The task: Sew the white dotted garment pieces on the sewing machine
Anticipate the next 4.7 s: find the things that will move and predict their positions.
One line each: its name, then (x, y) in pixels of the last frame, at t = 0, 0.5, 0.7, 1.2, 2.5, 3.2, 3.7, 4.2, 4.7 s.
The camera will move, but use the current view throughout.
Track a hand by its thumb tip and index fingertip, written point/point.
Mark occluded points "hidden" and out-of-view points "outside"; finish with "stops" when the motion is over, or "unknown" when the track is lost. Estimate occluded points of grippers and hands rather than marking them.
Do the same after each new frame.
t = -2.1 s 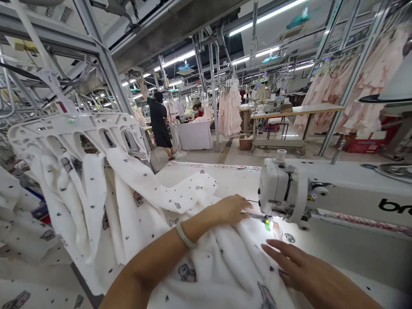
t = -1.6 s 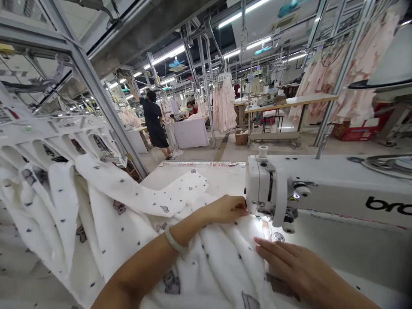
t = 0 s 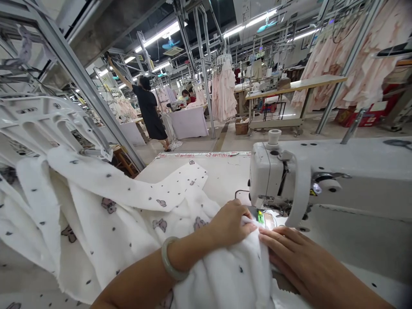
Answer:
white dotted garment piece: (187, 225) (186, 225) (187, 224) (186, 222) (179, 238) (186, 244) (189, 241) (185, 229) (183, 225)
left hand: (255, 227)/(252, 223) (252, 224)/(251, 223) (252, 218)/(252, 219) (252, 215)/(250, 219) (210, 266)/(221, 264) (258, 299)/(263, 274) (271, 297)/(279, 277) (264, 265)/(271, 252) (255, 260)/(265, 237)
right hand: (270, 254)/(253, 236) (272, 252)/(257, 239) (275, 250)/(261, 238) (273, 248)/(257, 227) outside outside outside (289, 280)/(257, 275) (286, 285)/(260, 270)

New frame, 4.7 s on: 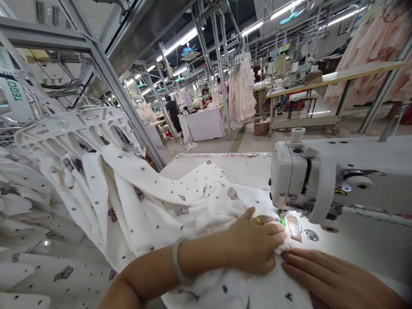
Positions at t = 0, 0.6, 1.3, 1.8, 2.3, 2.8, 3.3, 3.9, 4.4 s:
white dotted garment piece: (203, 219) (205, 209) (205, 215) (207, 216) (208, 216) (203, 215) (208, 215) (209, 219) (209, 219)
left hand: (276, 259)/(287, 239) (256, 224)/(263, 222) (271, 226)/(267, 228) (275, 233)/(270, 241) (275, 254)/(282, 259) (277, 243)/(286, 243) (288, 222)/(267, 229) (279, 250)/(290, 249) (289, 250)/(291, 258)
right hand: (311, 288)/(282, 270) (315, 299)/(278, 285) (283, 257)/(271, 235) (301, 279)/(292, 277) (302, 283)/(293, 286) (300, 267)/(293, 269) (301, 270)/(299, 278) (307, 282)/(301, 286) (310, 280)/(299, 276)

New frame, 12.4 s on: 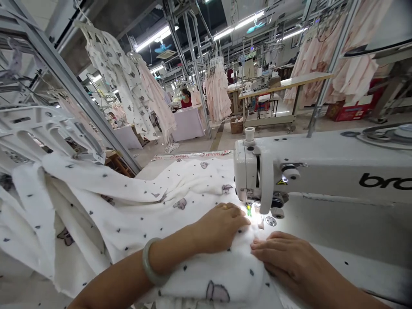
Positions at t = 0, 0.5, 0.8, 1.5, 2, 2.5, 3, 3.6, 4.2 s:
left hand: (238, 228)/(250, 228) (246, 226)/(245, 229) (252, 257)/(251, 237) (250, 246)/(250, 241) (244, 252)/(254, 245) (240, 239)/(252, 236) (239, 230)/(251, 222) (248, 245)/(236, 232) (246, 247)/(251, 242)
right hand: (262, 249)/(251, 260) (259, 235)/(250, 238) (263, 236)/(258, 243) (265, 261)/(256, 266) (266, 257)/(271, 270) (263, 238)/(250, 232) unknown

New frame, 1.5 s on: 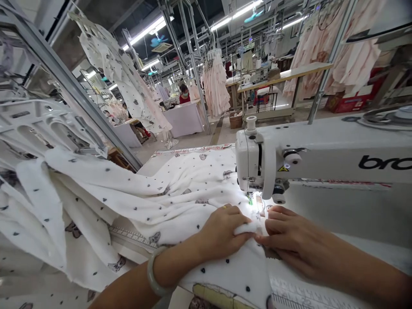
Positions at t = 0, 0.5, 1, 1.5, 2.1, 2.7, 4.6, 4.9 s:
left hand: (253, 233)/(252, 229) (246, 239)/(256, 232) (242, 227)/(254, 224) (241, 219)/(253, 211) (250, 232)/(239, 221) (248, 235)/(253, 230) (254, 254)/(260, 252) (259, 258)/(258, 255)
right hand: (267, 246)/(259, 251) (267, 242)/(273, 253) (264, 225)/(252, 220) unknown

